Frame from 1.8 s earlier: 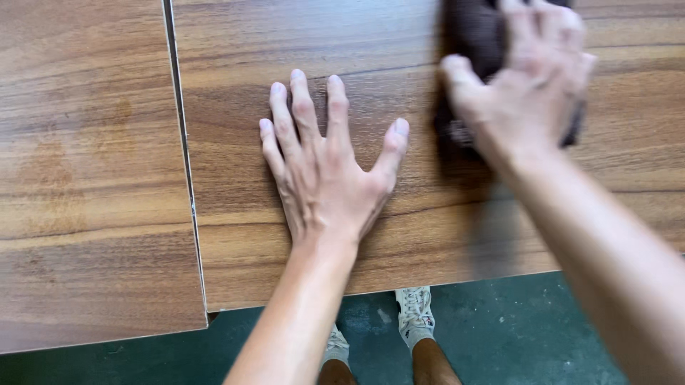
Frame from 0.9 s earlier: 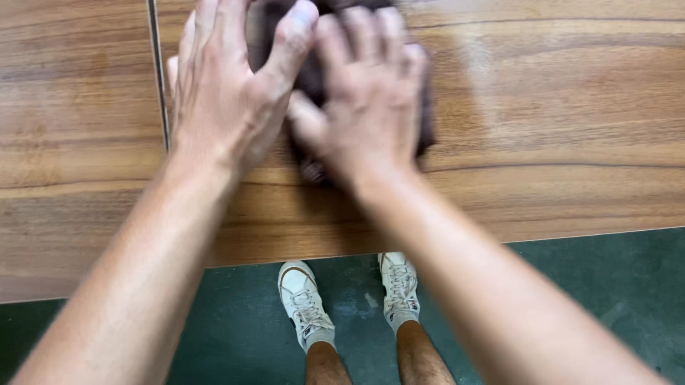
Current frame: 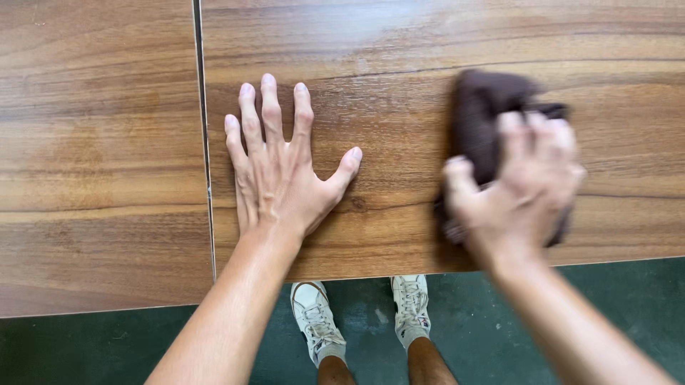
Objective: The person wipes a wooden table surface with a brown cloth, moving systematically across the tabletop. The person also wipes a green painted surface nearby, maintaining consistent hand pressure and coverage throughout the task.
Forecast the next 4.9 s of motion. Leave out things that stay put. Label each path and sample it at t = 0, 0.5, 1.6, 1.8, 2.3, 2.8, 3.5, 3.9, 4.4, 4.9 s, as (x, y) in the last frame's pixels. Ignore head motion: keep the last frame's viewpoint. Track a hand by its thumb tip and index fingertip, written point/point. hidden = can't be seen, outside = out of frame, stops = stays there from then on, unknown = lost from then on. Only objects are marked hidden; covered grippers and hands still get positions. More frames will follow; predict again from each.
brown cloth: (503, 158) (510, 171) (491, 116) (479, 113) (317, 158) (304, 103) (280, 86) (261, 151) (140, 253) (167, 121)
left hand: (356, 154)/(300, 84) (349, 145)/(290, 78) (343, 140)/(293, 75) (343, 142)/(296, 84) (226, 163)/(168, 101) (221, 154)/(158, 94) (211, 152)/(157, 98) (146, 148)/(115, 105) (61, 128)/(43, 87) (45, 134)/(15, 87)
right hand: (457, 163)/(507, 119) (472, 186)/(503, 129) (442, 126)/(497, 72) (418, 120)/(482, 75) (283, 176)/(303, 106) (267, 125)/(294, 65) (246, 102)/(254, 37) (240, 181)/(232, 106) (108, 297)/(74, 218) (137, 148)/(132, 78)

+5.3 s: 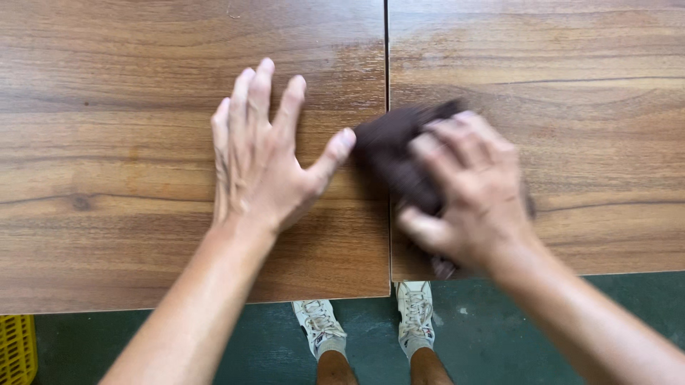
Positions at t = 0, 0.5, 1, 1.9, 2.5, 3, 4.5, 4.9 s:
brown cloth: (441, 182) (403, 154) (384, 158) (378, 149) (321, 180) (351, 169) (242, 214) (321, 118)
left hand: (346, 138)/(298, 78) (340, 165)/(298, 90) (312, 154)/(269, 92) (241, 161)/(194, 92) (239, 154)/(201, 89) (229, 147)/(200, 88) (155, 119)/(103, 62) (175, 138)/(113, 69)
right hand: (405, 204)/(419, 142) (350, 168)/(397, 101) (366, 219)/(369, 118) (352, 212)/(366, 115) (325, 234)/(310, 140) (305, 184)/(323, 119) (211, 235)/(209, 170) (288, 127)/(311, 72)

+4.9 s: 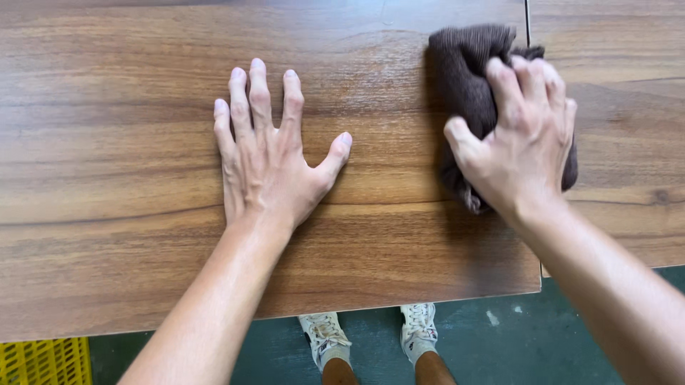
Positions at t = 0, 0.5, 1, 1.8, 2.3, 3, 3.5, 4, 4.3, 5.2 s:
brown cloth: (501, 115) (497, 177) (468, 180) (409, 105) (434, 89) (474, 141) (502, 167) (500, 116) (460, 150) (388, 162)
left hand: (347, 140)/(292, 74) (344, 137)/(287, 72) (350, 134)/(294, 66) (337, 125)/(292, 70) (270, 135)/(212, 83) (368, 137)/(313, 70) (378, 135)/(324, 68) (323, 110)/(316, 105) (304, 102)/(290, 134) (193, 199)/(121, 128)
right hand: (458, 125)/(492, 71) (453, 183)/(484, 123) (415, 188)/(450, 130) (358, 118)/(394, 49) (371, 90)/(427, 41) (428, 164)/(453, 91) (469, 187)/(487, 115) (450, 128)/(492, 67) (418, 166)/(443, 102) (348, 172)/(376, 116)

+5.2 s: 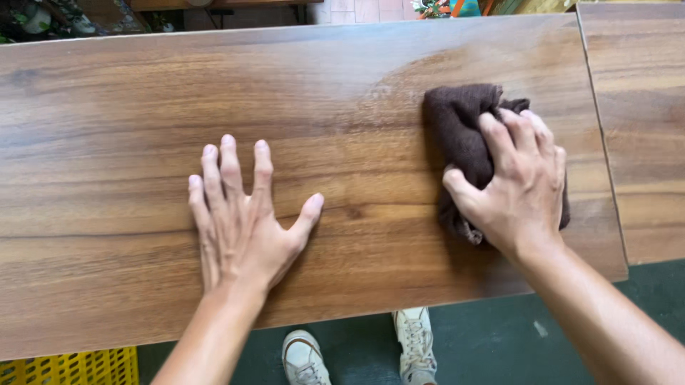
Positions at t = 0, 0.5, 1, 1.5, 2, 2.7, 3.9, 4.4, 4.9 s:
brown cloth: (492, 160) (386, 207) (496, 189) (438, 173) (384, 134) (444, 117) (335, 160) (432, 112) (294, 179)
left hand: (315, 202)/(258, 142) (308, 199)/(252, 143) (315, 198)/(257, 143) (290, 175)/(246, 144) (278, 174)/(220, 118) (274, 171)/(208, 111) (269, 166)/(214, 117) (279, 170)/(213, 117) (226, 159)/(195, 130)
right hand: (452, 172)/(479, 121) (352, 226)/(369, 163) (449, 194)/(489, 149) (398, 182)/(427, 127) (337, 146)/(371, 94) (395, 121)/(438, 74) (298, 176)/(318, 118) (390, 108)/(428, 70) (261, 201)/(263, 137)

